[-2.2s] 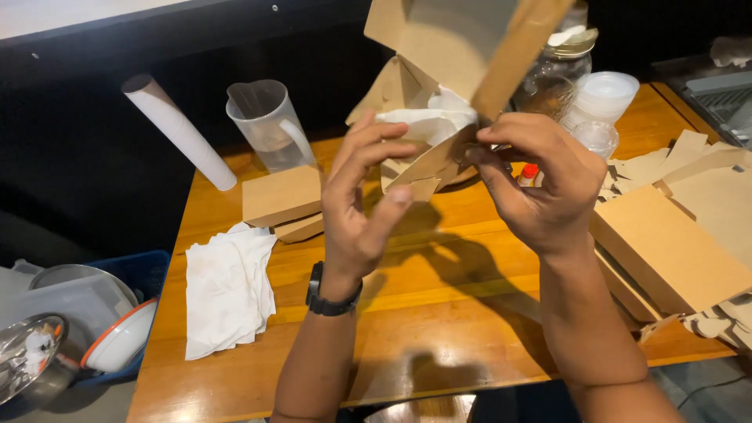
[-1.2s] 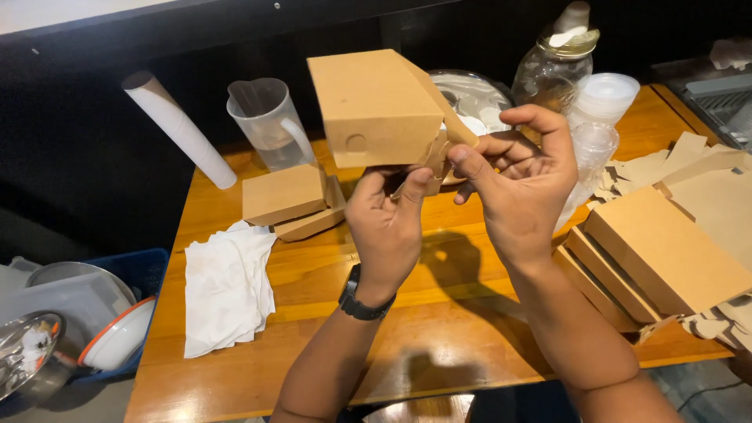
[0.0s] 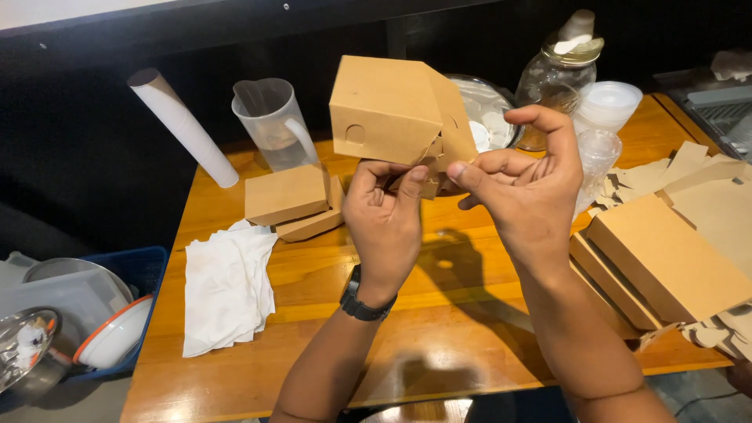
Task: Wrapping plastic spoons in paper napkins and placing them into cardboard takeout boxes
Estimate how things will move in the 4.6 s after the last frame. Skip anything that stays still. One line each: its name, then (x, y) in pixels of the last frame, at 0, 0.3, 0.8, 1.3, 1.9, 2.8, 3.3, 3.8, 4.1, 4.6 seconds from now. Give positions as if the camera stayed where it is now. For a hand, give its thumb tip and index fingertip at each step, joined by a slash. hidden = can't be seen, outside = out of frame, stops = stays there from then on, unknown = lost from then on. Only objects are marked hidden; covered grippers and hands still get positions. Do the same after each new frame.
brown cardboard takeout box: (402, 120) (407, 134) (405, 139) (404, 118) (414, 122) (488, 123) (438, 124) (436, 137) (445, 137) (465, 135)
left hand: (420, 169)/(407, 172) (434, 173)/(426, 170) (421, 172)/(415, 177) (417, 167)/(411, 171) (421, 168)/(410, 165) (469, 201)/(491, 185) (340, 139)/(356, 122) (414, 155)/(383, 116) (418, 150)/(391, 101) (433, 162)/(423, 112)
right hand: (451, 165)/(508, 126) (467, 152)/(528, 135) (458, 160)/(524, 150) (456, 166)/(526, 147) (439, 189)/(486, 131) (552, 132)/(537, 64) (506, 139)/(523, 69) (428, 173)/(441, 100) (438, 164)/(455, 117) (460, 160)/(482, 104)

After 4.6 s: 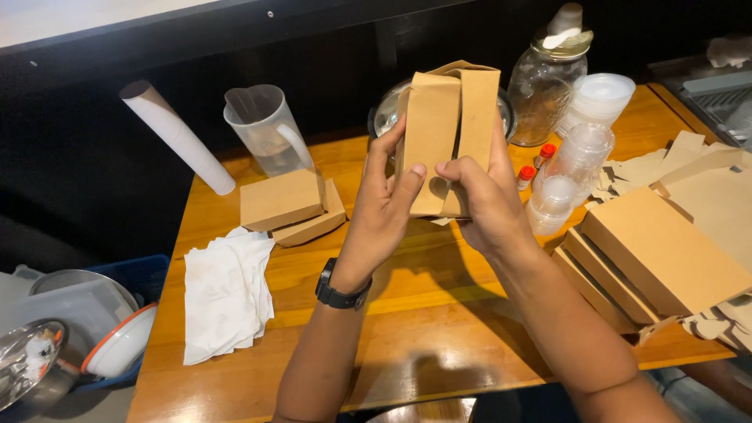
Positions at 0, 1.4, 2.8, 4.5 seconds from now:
brown cardboard takeout box: (449, 135) (383, 282) (536, 320) (536, 320)
white paper napkin: (224, 298) (224, 298) (224, 298) (243, 275)
left hand: (417, 164)/(406, 114) (378, 309)/(360, 263) (426, 255)/(416, 257) (204, 250)/(218, 235)
right hand: (446, 159)/(467, 103) (398, 315)/(402, 242) (503, 227)/(496, 198) unknown

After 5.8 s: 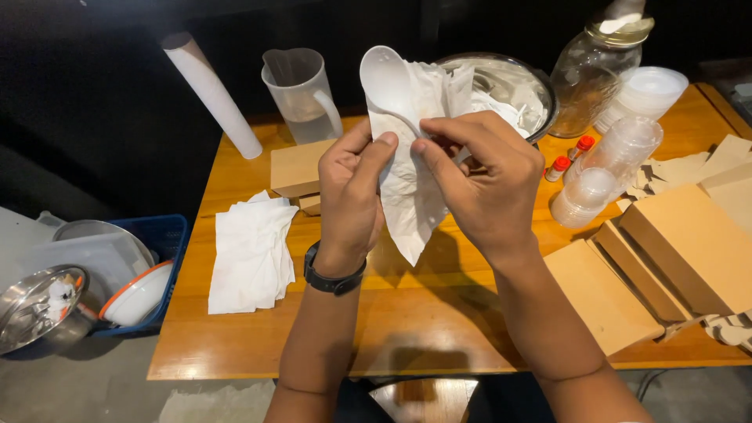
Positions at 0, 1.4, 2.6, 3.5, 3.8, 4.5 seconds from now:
white paper napkin: (414, 176) (366, 154) (370, 138) (409, 173) (381, 150) (364, 114)
white plastic spoon: (390, 92) (325, 98) (302, 124) (356, 88) (289, 73) (334, 73)
left hand: (394, 134)/(401, 110) (369, 138)/(354, 123) (335, 123)/(334, 102) (385, 136)/(375, 113) (336, 123)/(325, 103) (381, 123)/(361, 106)
right hand: (423, 133)/(426, 119) (378, 189)/(371, 181) (370, 162)/(361, 146) (396, 190)/(389, 116) (432, 167)/(426, 124) (379, 169)/(381, 115)

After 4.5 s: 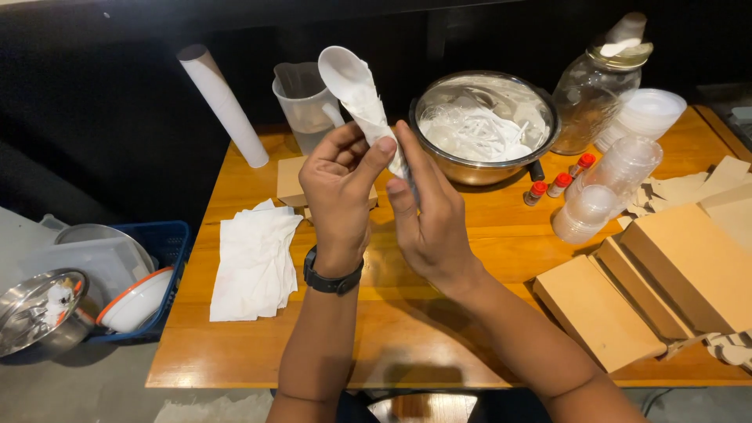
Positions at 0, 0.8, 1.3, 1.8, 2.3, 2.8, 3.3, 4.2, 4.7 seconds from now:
white paper napkin: (376, 127) (406, 167) (408, 177) (398, 179) (408, 178) (411, 167) (396, 195) (356, 166) (345, 145)
white plastic spoon: (351, 88) (379, 100) (371, 109) (354, 125) (368, 112) (390, 85) (349, 148) (271, 81) (255, 87)
left hand: (395, 137)/(375, 120) (420, 150)/(400, 138) (405, 154)/(351, 104) (380, 145)/(332, 77) (393, 152)/(337, 81) (406, 143)/(403, 128) (350, 121)/(333, 86) (326, 124)/(322, 122) (318, 119)/(306, 119)
right hand: (392, 180)/(394, 129) (399, 192)/(395, 149) (392, 197)/(398, 170) (401, 202)/(394, 182) (402, 185)/(404, 154) (409, 173)/(418, 111) (397, 208)/(399, 128) (404, 203)/(387, 164) (401, 208)/(379, 123)

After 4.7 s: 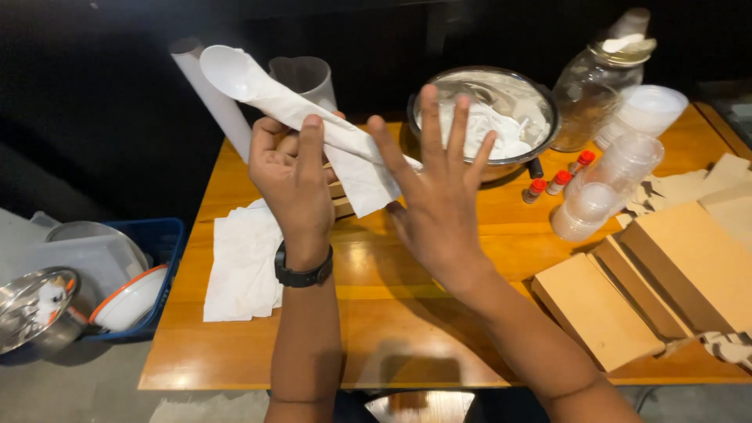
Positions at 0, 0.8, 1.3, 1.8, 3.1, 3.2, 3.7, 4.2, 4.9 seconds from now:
white paper napkin: (341, 143) (357, 121) (339, 121) (305, 110) (388, 134) (387, 135) (377, 126) (357, 135) (348, 161)
white plastic spoon: (244, 82) (290, 60) (242, 38) (187, 43) (325, 22) (326, 21) (317, 40) (276, 76) (273, 122)
left hand: (312, 116)/(299, 116) (373, 132)/(364, 104) (356, 129)/(337, 109) (334, 123)/(311, 110) (411, 153)/(390, 133) (410, 154)/(389, 135) (407, 153)/(397, 142) (386, 147)/(384, 130) (298, 126)/(200, 92)
right hand: (398, 208)/(376, 120) (399, 160)/(407, 146) (396, 187)/(396, 155) (456, 143)/(464, 98) (419, 198)/(406, 175) (414, 206)/(402, 176) (423, 190)/(407, 182) (421, 183)/(407, 186) (414, 195)/(405, 202)

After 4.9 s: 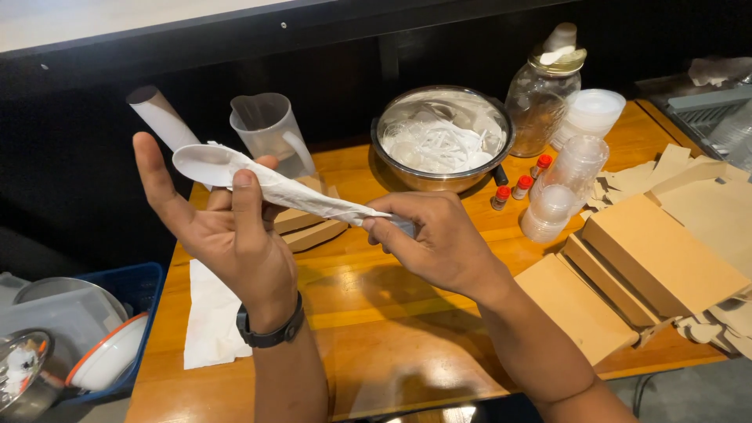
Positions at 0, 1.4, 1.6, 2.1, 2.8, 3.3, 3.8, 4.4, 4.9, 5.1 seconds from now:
white paper napkin: (300, 196) (341, 152) (345, 152) (393, 181) (389, 169) (382, 172) (371, 165) (374, 174) (364, 169) (374, 176)
white plastic spoon: (221, 168) (301, 73) (304, 73) (397, 135) (363, 170) (360, 161) (348, 121) (346, 142) (344, 121) (356, 131)
left hand: (248, 169)/(146, 147) (369, 194)/(354, 184) (373, 197)/(357, 185) (398, 206)/(389, 194) (403, 204)/(396, 192) (404, 202)/(396, 190) (387, 197)/(380, 184) (393, 200)/(384, 191) (380, 200)/(370, 193) (390, 204)/(379, 194)
right hand: (367, 221)/(361, 229) (385, 202)/(389, 154) (387, 199)/(392, 182) (393, 189)/(391, 185) (404, 190)/(416, 149) (397, 185)/(403, 149) (392, 203)/(396, 169) (387, 196)/(394, 181) (389, 201)/(389, 182) (393, 194)/(398, 175)

